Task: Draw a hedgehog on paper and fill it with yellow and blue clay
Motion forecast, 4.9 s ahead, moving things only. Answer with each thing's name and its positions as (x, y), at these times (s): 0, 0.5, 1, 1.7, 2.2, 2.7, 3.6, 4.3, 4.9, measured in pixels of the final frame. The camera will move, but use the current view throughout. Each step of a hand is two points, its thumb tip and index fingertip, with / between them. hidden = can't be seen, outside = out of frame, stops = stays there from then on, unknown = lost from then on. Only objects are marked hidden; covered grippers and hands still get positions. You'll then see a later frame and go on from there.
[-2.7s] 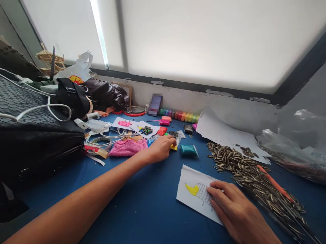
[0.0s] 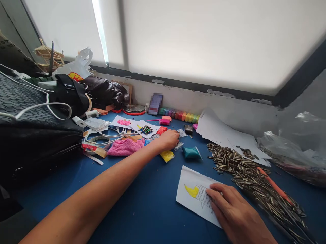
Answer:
bag of yellow clay: (167, 156) (167, 156) (167, 156) (167, 156) (167, 156) (167, 156) (167, 156) (171, 142) (170, 140)
clear bag of black clay: (180, 134) (182, 128) (193, 159) (186, 149) (187, 149) (190, 153) (178, 136) stops
bag of blue clay: (148, 142) (148, 142) (148, 142) (148, 142) (148, 142) (148, 142) (148, 142) (148, 142) (185, 159)
left hand: (181, 142)/(180, 136) (176, 126)/(180, 127) (194, 158)/(189, 155) (186, 147)/(185, 147) (188, 147)/(186, 148) (189, 150)/(190, 150) (164, 147)/(170, 141) (164, 145)/(166, 139) (192, 160)/(182, 159)

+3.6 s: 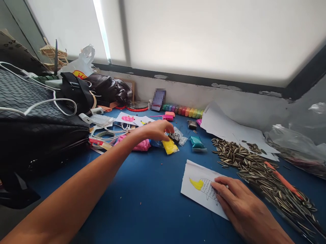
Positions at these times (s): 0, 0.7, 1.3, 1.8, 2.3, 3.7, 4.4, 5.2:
bag of yellow clay: (170, 146) (176, 136) (175, 133) stops
bag of blue clay: (156, 143) (156, 143) (189, 153) (207, 164) (207, 166) (217, 165) (210, 170) (203, 173)
left hand: (168, 141)/(175, 135) (168, 140)/(170, 134) (197, 154)/(187, 153) (211, 172)/(203, 170) (206, 174)/(206, 174) (219, 166)/(216, 169) (216, 167)/(220, 170) (214, 166)/(211, 171)
right hand: (220, 193)/(211, 185) (220, 192)/(212, 185) (220, 192)/(212, 185) (219, 167)/(215, 179) (215, 176)/(213, 180) (225, 177)/(226, 182) (222, 180)/(217, 167) (217, 181)/(211, 170)

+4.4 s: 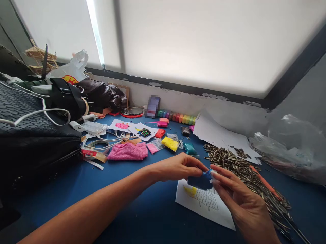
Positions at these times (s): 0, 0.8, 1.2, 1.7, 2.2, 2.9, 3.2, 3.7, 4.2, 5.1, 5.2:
bag of blue clay: (201, 180) (196, 184) (195, 183) (200, 180) (203, 179) (205, 179) (206, 180) (207, 176) (207, 180) stops
left hand: (207, 174)/(211, 176) (205, 173)/(203, 178) (204, 172)/(205, 177) (202, 182)/(206, 179) (206, 184)/(210, 180) (205, 183)/(203, 184) (207, 174)/(205, 182) (212, 188)/(212, 175) (205, 182)/(205, 185) (214, 184)/(209, 178) (211, 178)/(207, 179)
right hand: (212, 186)/(208, 173) (208, 188)/(203, 177) (208, 187)/(202, 176) (212, 185)/(208, 176) (214, 184)/(211, 176) (210, 188)/(205, 172) (212, 190)/(209, 174) (213, 187)/(211, 174) (210, 189)/(210, 178) (210, 189)/(210, 184) (211, 190)/(211, 182)

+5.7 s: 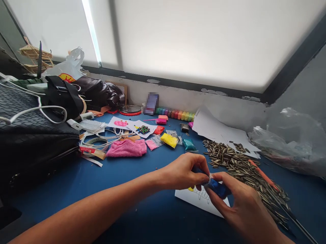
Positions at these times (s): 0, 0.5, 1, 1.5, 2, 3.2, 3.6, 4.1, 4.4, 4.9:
bag of blue clay: (208, 181) (204, 179) (203, 173) (200, 174) (198, 169) (166, 154) stops
piece of blue clay: (219, 188) (218, 189) (220, 184) (222, 186) (229, 185) (216, 177) (214, 180) (212, 175) (214, 176) (207, 184)
left hand: (209, 182)/(209, 179) (210, 189)/(207, 181) (211, 182)/(206, 173) (203, 175)/(205, 172) (196, 174)/(204, 166) (214, 174)/(211, 184) (218, 180)/(205, 176) (216, 176)/(211, 176) (208, 177)/(205, 170) (189, 168)/(195, 169)
right hand: (208, 185)/(207, 183) (206, 186)/(203, 181) (208, 184)/(205, 174) (212, 186)/(206, 182) (219, 180)/(215, 188) (213, 182)/(205, 172) (210, 185)/(213, 186) (220, 178)/(215, 171) (215, 177)/(211, 176) (209, 180)/(206, 178)

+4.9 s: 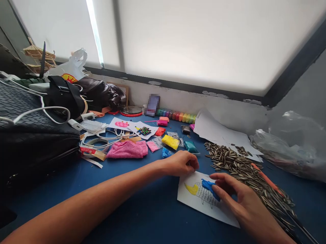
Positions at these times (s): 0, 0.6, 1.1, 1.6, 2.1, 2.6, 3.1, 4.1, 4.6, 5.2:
piece of blue clay: (210, 188) (207, 191) (204, 190) (204, 189) (204, 190) (207, 189) (205, 188) (206, 191) (205, 190) (204, 189)
left hand: (191, 170)/(198, 172) (193, 174)/(199, 177) (194, 174)/(199, 177) (189, 176)/(200, 178) (196, 201)/(199, 184) (193, 200)/(201, 183) (192, 200)/(201, 184) (191, 198)/(202, 183) (191, 199)/(201, 183) (191, 198)/(198, 183)
right hand: (212, 184)/(210, 181) (211, 189)/(205, 190) (209, 191)/(202, 184) (214, 201)/(206, 191) (214, 199)/(204, 190) (209, 202)/(199, 187) (208, 198)/(200, 185) (202, 208)/(197, 193) (210, 204)/(199, 191) (206, 199)/(198, 187)

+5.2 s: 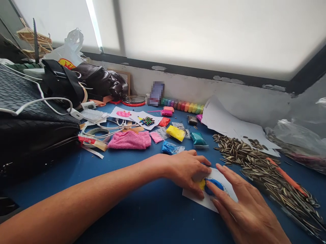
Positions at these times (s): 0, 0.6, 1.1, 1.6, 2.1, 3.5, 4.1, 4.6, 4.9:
left hand: (198, 194)/(206, 178) (198, 196)/(210, 180) (198, 197)/(212, 179) (199, 201)/(212, 180) (202, 199)/(217, 177) (198, 193)/(211, 180) stops
right hand: (217, 197)/(207, 183) (216, 202)/(208, 187) (216, 207)/(207, 191) (214, 206)/(204, 190) (224, 205)/(214, 196) (236, 200)/(219, 188) (240, 208)/(220, 200) (232, 209)/(213, 194) (238, 209)/(215, 195)

